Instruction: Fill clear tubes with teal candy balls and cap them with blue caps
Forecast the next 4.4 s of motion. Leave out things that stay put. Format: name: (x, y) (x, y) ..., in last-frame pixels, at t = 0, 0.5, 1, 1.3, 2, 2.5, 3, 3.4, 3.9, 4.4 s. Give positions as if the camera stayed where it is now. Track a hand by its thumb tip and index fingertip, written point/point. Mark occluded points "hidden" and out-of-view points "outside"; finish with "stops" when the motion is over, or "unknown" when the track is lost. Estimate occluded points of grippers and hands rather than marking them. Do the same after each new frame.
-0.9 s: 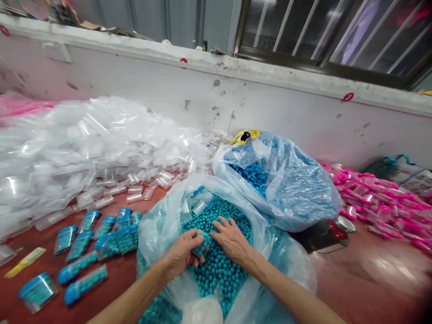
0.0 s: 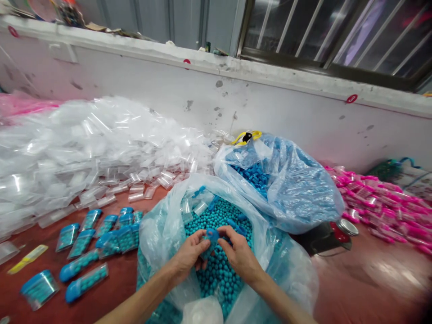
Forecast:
clear tube of teal candy: (208, 247) (211, 245) (214, 248) (213, 250) (211, 250) (214, 252) (170, 231) (130, 250) stops
blue tube cap: (213, 235) (218, 234) (217, 238) (215, 238) (217, 240) (215, 235) (179, 223) (130, 237) stops
left hand: (214, 238)/(213, 239) (217, 241)/(216, 232) (220, 243)/(219, 229) (219, 243)/(218, 233) (219, 242)/(218, 234) (218, 240)/(219, 232) (176, 227)/(179, 217) (178, 222)/(182, 211) (198, 222)/(203, 211) (223, 204)/(227, 199)
right hand: (221, 240)/(214, 233) (223, 235)/(220, 244) (222, 237)/(227, 251) (220, 238)/(223, 251) (226, 232)/(225, 226) (207, 261)/(214, 229) (208, 264)/(209, 232) (219, 219)/(213, 210) (219, 221)/(212, 207) (231, 225)/(222, 219)

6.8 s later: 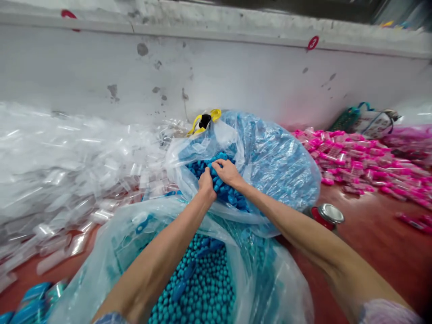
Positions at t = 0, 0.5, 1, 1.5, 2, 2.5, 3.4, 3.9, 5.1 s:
handful of blue caps: (217, 176) (176, 289) (198, 276) (185, 278) outside stops
right hand: (214, 163)/(212, 164) (167, 224)/(164, 209) (187, 227)/(181, 223) (201, 229)/(194, 223) (193, 256)/(186, 250) (153, 269)/(147, 261) (218, 292)/(217, 276) (190, 267)/(190, 267) (177, 292)/(171, 289)

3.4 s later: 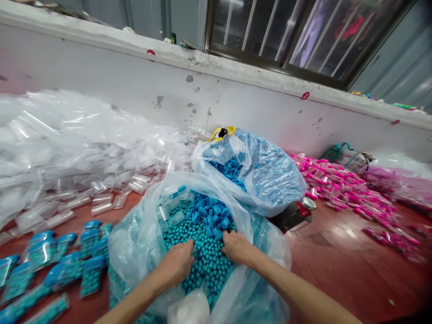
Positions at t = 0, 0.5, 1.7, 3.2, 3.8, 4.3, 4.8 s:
clear tube of teal candy: (191, 249) (198, 241) (189, 245) (191, 250) (189, 253) (191, 251) (188, 256)
blue tube cap: hidden hidden hidden (196, 236) (194, 242) (192, 236) (185, 240)
left hand: (192, 257)/(194, 256) (211, 239)/(210, 236) (192, 251)/(194, 229) (197, 243)/(192, 228) (197, 245)/(196, 236) (196, 240)/(196, 228) (189, 242)/(192, 235)
right hand: (225, 247)/(223, 239) (207, 225)/(206, 227) (203, 230)/(197, 230) (201, 238)/(195, 243) (203, 239)/(199, 230) (187, 274)/(191, 230) (184, 273)/(186, 232)

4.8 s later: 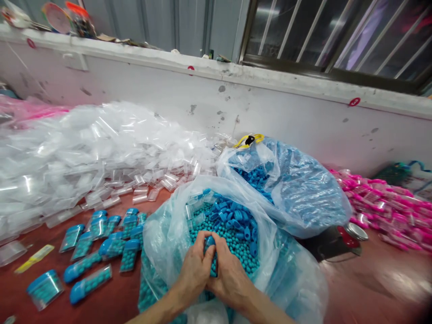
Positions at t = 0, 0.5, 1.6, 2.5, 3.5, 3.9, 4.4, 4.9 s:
clear tube of teal candy: (211, 259) hidden (137, 234) stops
clear tube of teal candy: hidden hidden (218, 236) (213, 254) (210, 256) (209, 253) (211, 253) (215, 252)
blue tube cap: hidden hidden hidden hidden hidden (225, 227) (228, 245) (222, 242)
left hand: (214, 245)/(216, 238) (162, 220)/(162, 209) (229, 240)/(227, 241) (221, 240)/(220, 247) (214, 246)/(214, 248) (214, 245)/(212, 247) (217, 248)/(215, 249) (218, 244)/(218, 241)
right hand: (207, 275)/(211, 235) (206, 218)/(203, 221) (226, 216)/(223, 224) (223, 247)/(217, 243) (234, 233)/(230, 234) (224, 233)/(222, 229) (232, 247)/(226, 245) (231, 242)/(227, 246)

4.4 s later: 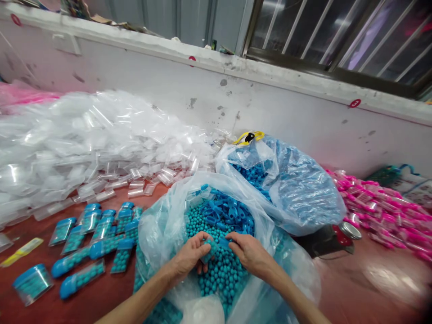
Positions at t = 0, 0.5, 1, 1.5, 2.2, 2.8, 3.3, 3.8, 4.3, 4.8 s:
clear tube of teal candy: (207, 249) (212, 248) (215, 254) (208, 259) (216, 258) (205, 264) (159, 246) (117, 230) stops
blue tube cap: (225, 242) (219, 239) (219, 243) (214, 248) (216, 241) (202, 247) hidden hidden hidden hidden
left hand: (214, 244)/(212, 245) (216, 241)/(215, 238) (223, 252)/(222, 236) (219, 251)/(218, 242) (222, 248)/(220, 234) (207, 248)/(209, 242) (132, 218)/(125, 203) (193, 227)/(199, 211) (195, 209)/(202, 203) (201, 211)/(202, 212)
right hand: (229, 244)/(223, 242) (228, 239)/(224, 243) (227, 241)/(225, 250) (227, 255)/(221, 249) (210, 272)/(213, 234) (198, 288)/(204, 238) (199, 209)/(194, 207) (206, 200)/(202, 198) (211, 271)/(212, 237) (218, 241)/(217, 233)

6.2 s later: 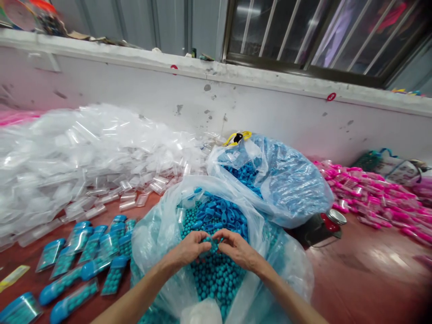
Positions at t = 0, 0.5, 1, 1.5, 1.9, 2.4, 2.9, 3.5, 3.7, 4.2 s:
clear tube of teal candy: (208, 246) (211, 256) (206, 261) (203, 255) (200, 256) (202, 253) (203, 259) (206, 260) (207, 258) (205, 262)
blue tube cap: hidden hidden hidden hidden (215, 230) (207, 240) (207, 247) (209, 244) (206, 241) (203, 245)
left hand: (213, 246)/(212, 248) (217, 259)/(213, 260) (212, 251)/(213, 257) (210, 247)/(207, 252) (208, 247)/(206, 251) (208, 246)/(208, 242) (211, 248)/(209, 241) (212, 247)/(210, 238) (212, 247)/(210, 233) (209, 248)/(209, 244)
right hand: (222, 247)/(212, 242) (225, 272)/(223, 268) (224, 249)/(221, 257) (220, 230)/(218, 228) (217, 236)/(218, 232) (215, 245)/(207, 245) (215, 251)/(215, 265) (214, 247)/(211, 226) (201, 283)/(206, 231) (196, 282)/(202, 237)

